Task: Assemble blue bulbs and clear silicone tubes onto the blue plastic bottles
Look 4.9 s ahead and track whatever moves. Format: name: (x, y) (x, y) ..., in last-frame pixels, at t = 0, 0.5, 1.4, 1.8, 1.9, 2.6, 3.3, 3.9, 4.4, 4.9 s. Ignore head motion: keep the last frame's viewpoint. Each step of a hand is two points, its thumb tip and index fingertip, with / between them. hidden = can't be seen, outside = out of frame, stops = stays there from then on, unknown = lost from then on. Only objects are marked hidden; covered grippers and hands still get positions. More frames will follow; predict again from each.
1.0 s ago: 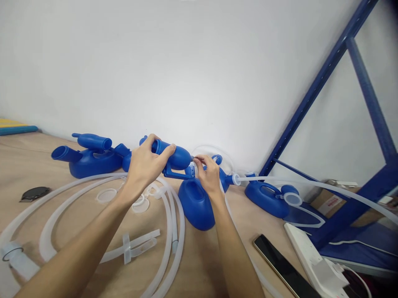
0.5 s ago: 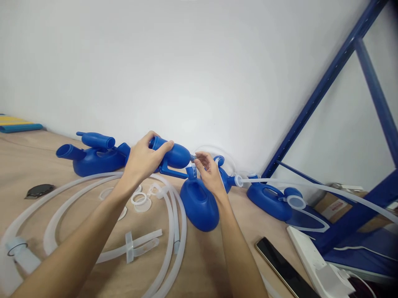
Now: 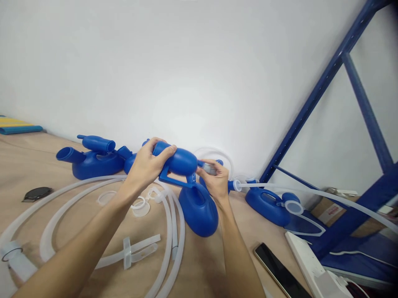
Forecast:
blue bulb with nozzle: (178, 160) (185, 174) (210, 187) (210, 187) (210, 187) (209, 188) (214, 193) (216, 194) (216, 194) hidden
blue plastic bottle: (198, 209) (198, 209) (198, 209) (198, 209) (198, 209) (202, 213) (206, 216) stops
clear silicone tube with cap: (215, 150) (207, 151) (206, 153) (203, 152) (204, 153) (201, 152) (198, 145) (193, 98) (241, 105) (231, 134)
left hand: (174, 144)/(165, 145) (186, 175)/(179, 166) (192, 179)/(196, 174) (193, 180)/(192, 183) (192, 180)/(193, 183) (192, 171)/(190, 172) (177, 143)/(173, 144) (106, 60)/(91, 53) (178, 165)/(192, 146) (163, 160)/(197, 156)
right hand: (195, 165)/(199, 163) (206, 180)/(205, 181) (207, 198)/(203, 193) unknown

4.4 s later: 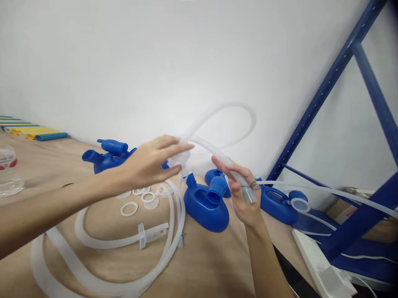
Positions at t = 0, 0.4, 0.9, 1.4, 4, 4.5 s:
blue bulb with nozzle: (216, 190) hidden hidden hidden (202, 174) (204, 176)
blue plastic bottle: (206, 209) (206, 209) (206, 209) (206, 207) (191, 190) (193, 193)
clear silicone tube with cap: (239, 106) (230, 134) (198, 143) (166, 151) (175, 224) (175, 224)
left hand: (180, 162)/(191, 146) (166, 158)/(192, 154) unknown
right hand: (233, 181)/(223, 168) (233, 213)/(214, 213) (200, 212)/(193, 175) (204, 200)/(198, 185) (197, 181)/(212, 167) (199, 185)/(212, 167)

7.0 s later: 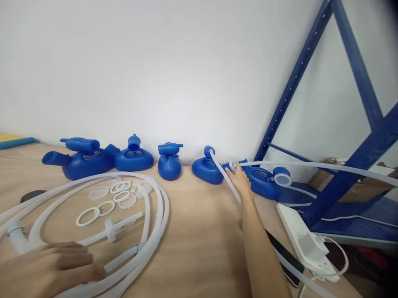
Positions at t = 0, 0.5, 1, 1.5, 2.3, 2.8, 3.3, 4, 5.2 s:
blue bulb with nozzle: (209, 152) (209, 153) (208, 158) (186, 176) (177, 158) (193, 159) (192, 165) (175, 174) (179, 183)
blue plastic bottle: (208, 171) (206, 172) (214, 183) (190, 210) (187, 215) stops
clear silicone tube with cap: (348, 170) (319, 163) (347, 159) outside outside hidden hidden outside outside
translucent round lid: hidden hidden hidden hidden hidden (165, 139) (155, 151) (125, 202) hidden
white plastic ring: hidden hidden hidden hidden hidden (168, 137) (161, 153) (141, 168) (151, 179)
right hand: (227, 167)/(237, 161) (228, 164)/(234, 163) (231, 160)/(240, 149) (220, 180)/(214, 167) (222, 174)/(225, 155) (191, 174)/(191, 137) (193, 185)/(193, 145) (169, 200)/(169, 157) (176, 199)/(171, 168)

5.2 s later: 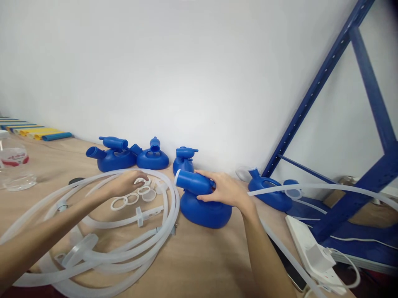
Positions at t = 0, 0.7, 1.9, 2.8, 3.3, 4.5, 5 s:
blue bulb with nozzle: (195, 184) (199, 192) (185, 182) (193, 152) (193, 160) stops
clear silicone tube with cap: (379, 196) (379, 196) (379, 196) outside (363, 224) (336, 218) (327, 216)
white plastic ring: (177, 177) (178, 188) hidden hidden hidden hidden hidden
left hand: (151, 183)/(151, 183) (179, 194)/(170, 198) unknown
right hand: (198, 196)/(193, 170) (206, 210)/(195, 176) (187, 208)/(185, 166) (221, 157)/(218, 161) (203, 175)/(209, 155) (200, 171)/(232, 179) (210, 169)/(213, 164)

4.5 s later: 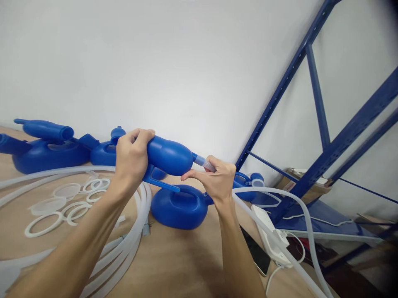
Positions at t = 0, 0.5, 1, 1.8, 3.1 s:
blue bulb with nozzle: (167, 156) (167, 157) (135, 139) (193, 180) (198, 189)
clear silicone tube with cap: (307, 214) (300, 214) (314, 226) hidden (290, 242)
left hand: (150, 131)/(144, 147) (150, 132)/(157, 145) (131, 117)/(139, 132) (198, 181)/(186, 171) (196, 194)/(191, 192)
right hand: (175, 170)/(212, 178) (186, 167)/(190, 161) (230, 151)/(252, 172) unknown

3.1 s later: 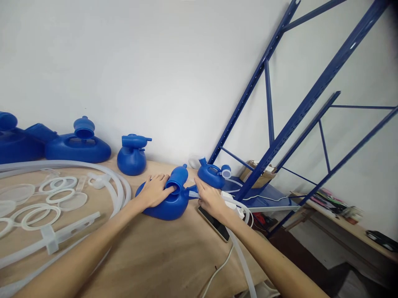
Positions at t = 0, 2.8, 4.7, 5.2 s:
clear silicone tube with cap: (246, 214) hidden outside (104, 245)
left hand: (175, 185)/(171, 184) outside/(24, 125) unknown

